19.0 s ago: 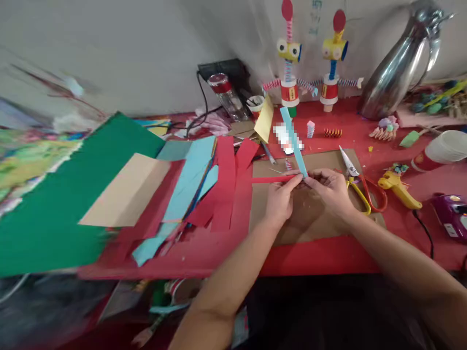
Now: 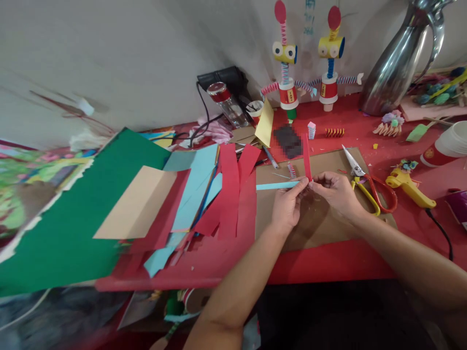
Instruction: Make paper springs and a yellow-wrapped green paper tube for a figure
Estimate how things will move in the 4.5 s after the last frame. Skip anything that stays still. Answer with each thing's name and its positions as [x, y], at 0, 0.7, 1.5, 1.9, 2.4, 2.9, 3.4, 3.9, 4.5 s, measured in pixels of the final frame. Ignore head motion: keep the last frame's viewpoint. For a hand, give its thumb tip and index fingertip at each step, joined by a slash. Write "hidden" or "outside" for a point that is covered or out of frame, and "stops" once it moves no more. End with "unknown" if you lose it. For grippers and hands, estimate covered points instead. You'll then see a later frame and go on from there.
right hand: [303, 184]/[312, 184] [303, 186]/[310, 185] [312, 177]/[316, 180] [308, 181]/[313, 183] [307, 183]/[312, 184] [306, 185]/[312, 184] [307, 186]/[312, 187] [309, 184]/[310, 183] [308, 188]/[310, 185]

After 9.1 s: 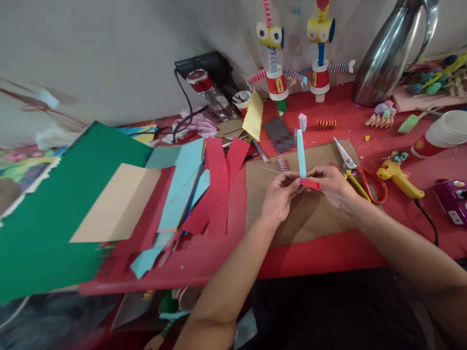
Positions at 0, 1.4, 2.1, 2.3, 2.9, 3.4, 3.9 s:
red and light blue paper strips joined as a spring: [304, 180] [299, 175] [300, 176] [299, 173] stops
left hand: [305, 179]/[298, 177] [299, 172]/[295, 171] [302, 175]/[296, 173] [299, 173]/[295, 171] [299, 177]/[290, 174] [297, 179]/[289, 174] [297, 172]/[292, 173]
right hand: [297, 181]/[305, 182] [297, 175]/[298, 178] [295, 172]/[303, 184] [302, 162]/[303, 181] [296, 178]/[291, 173] [294, 180]/[289, 173] [300, 179]/[293, 174]

